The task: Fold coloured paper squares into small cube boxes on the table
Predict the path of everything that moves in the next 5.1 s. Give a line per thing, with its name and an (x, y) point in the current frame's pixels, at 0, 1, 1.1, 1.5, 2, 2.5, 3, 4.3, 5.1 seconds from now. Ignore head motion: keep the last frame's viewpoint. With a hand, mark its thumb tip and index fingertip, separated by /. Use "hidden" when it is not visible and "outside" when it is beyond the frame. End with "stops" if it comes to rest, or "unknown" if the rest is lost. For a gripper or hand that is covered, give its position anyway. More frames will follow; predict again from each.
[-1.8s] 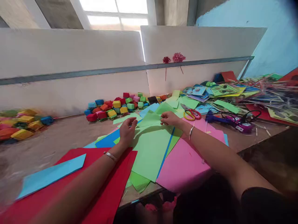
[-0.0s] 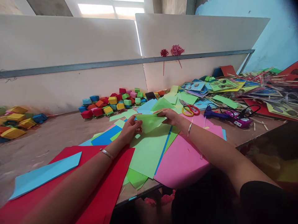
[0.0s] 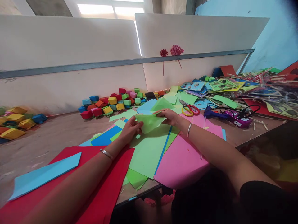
light green paper square: (150, 122) (145, 113) (143, 115) (149, 107) (155, 99) (135, 121) (156, 99) (147, 116) (148, 119)
left hand: (144, 123)/(143, 118) (149, 125)/(146, 122) (150, 127)/(148, 123) (163, 139)/(157, 145) (191, 219)/(188, 208) (155, 125)/(154, 127) unknown
right hand: (156, 117)/(154, 114) (154, 115)/(154, 110) (153, 116)/(153, 111) (160, 112)/(157, 105) (165, 104)/(165, 99) (149, 116)/(147, 112) (165, 102)/(166, 98) (152, 112)/(154, 112) (153, 113)/(153, 109)

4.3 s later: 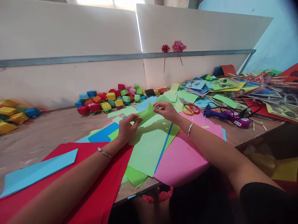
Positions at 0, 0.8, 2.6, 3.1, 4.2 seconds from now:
light green paper square: (147, 114) (148, 116) (152, 125) stops
left hand: (140, 119)/(138, 119) (138, 116)/(139, 117) (145, 133)/(151, 133) (154, 138)/(148, 140) (159, 141)/(159, 129)
right hand: (153, 110)/(154, 110) (154, 110)/(153, 106) (157, 120)/(156, 122) (157, 120)/(156, 122) (154, 118)/(155, 119)

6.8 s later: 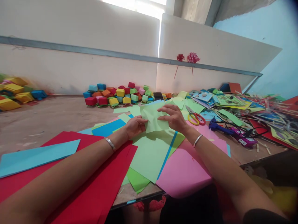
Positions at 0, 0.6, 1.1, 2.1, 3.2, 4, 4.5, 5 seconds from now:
light green paper square: (154, 118) (153, 113) (156, 115) (156, 122) (158, 127) (158, 127) (157, 127) (161, 127)
left hand: (149, 121)/(151, 116) (153, 123)/(153, 118) (150, 114)/(147, 108) (148, 117)/(148, 118) (150, 125)/(154, 129) (154, 137)/(156, 131) stops
right hand: (163, 115)/(158, 120) (158, 119)/(160, 120) (161, 116)/(170, 120) (164, 115)/(162, 116) (163, 123)/(162, 125) (164, 123)/(162, 125) (165, 128)/(161, 129) (175, 136)/(172, 139)

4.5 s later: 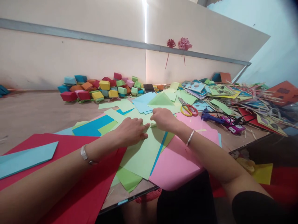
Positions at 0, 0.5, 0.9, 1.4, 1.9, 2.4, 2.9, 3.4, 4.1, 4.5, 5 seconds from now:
left hand: (146, 133)/(148, 126) (146, 134)/(149, 125) (153, 143)/(149, 126) (135, 131)/(130, 132) (144, 124)/(142, 114) (141, 118)/(139, 107) (142, 116)/(140, 105) unknown
right hand: (158, 122)/(153, 123) (168, 129)/(165, 132) (156, 132)/(157, 135) (158, 132)/(157, 136) (154, 122)/(153, 114) (147, 120)/(148, 122) (142, 125)/(145, 128) (147, 140)/(156, 142) (142, 152)/(138, 155) (160, 187)/(141, 177) (161, 195)/(137, 188)

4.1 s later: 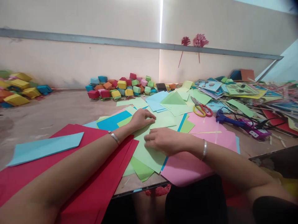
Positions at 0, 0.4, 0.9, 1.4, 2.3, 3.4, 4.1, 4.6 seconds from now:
light green paper square: (162, 121) (162, 121) (162, 121) (160, 119) (160, 101) (151, 108) (154, 103) (153, 105)
left hand: (155, 120)/(155, 119) (155, 120)/(155, 120) (155, 120)/(155, 120) (155, 117)/(156, 113) (144, 98)/(145, 103) (149, 115)/(150, 103) (152, 115)/(153, 104) (151, 112)/(149, 101)
right hand: (154, 148)/(150, 150) (172, 181)/(154, 170) (174, 188)/(151, 179) (169, 116)/(168, 110) (172, 101)/(169, 100) (160, 116)/(155, 106) (161, 113)/(162, 114) (158, 120)/(155, 114)

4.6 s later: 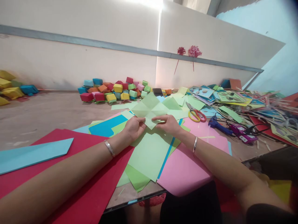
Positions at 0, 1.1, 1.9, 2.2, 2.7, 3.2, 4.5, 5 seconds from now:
light green paper square: (150, 110) (148, 110) (152, 111) (152, 112) (152, 112) (154, 113) (157, 119) (153, 117)
left hand: (148, 118)/(146, 106) (147, 118)/(147, 111) (154, 118)/(155, 117) (157, 119)/(155, 118) (157, 120)/(154, 117) (157, 122)/(154, 116) (158, 128)/(153, 113) (156, 127)/(154, 119)
right hand: (155, 125)/(152, 119) (154, 123)/(155, 123) (157, 119)/(159, 121) (157, 119)/(159, 122) (156, 119)/(162, 119) (156, 119)/(166, 106) (156, 125)/(163, 102) (159, 119)/(155, 121)

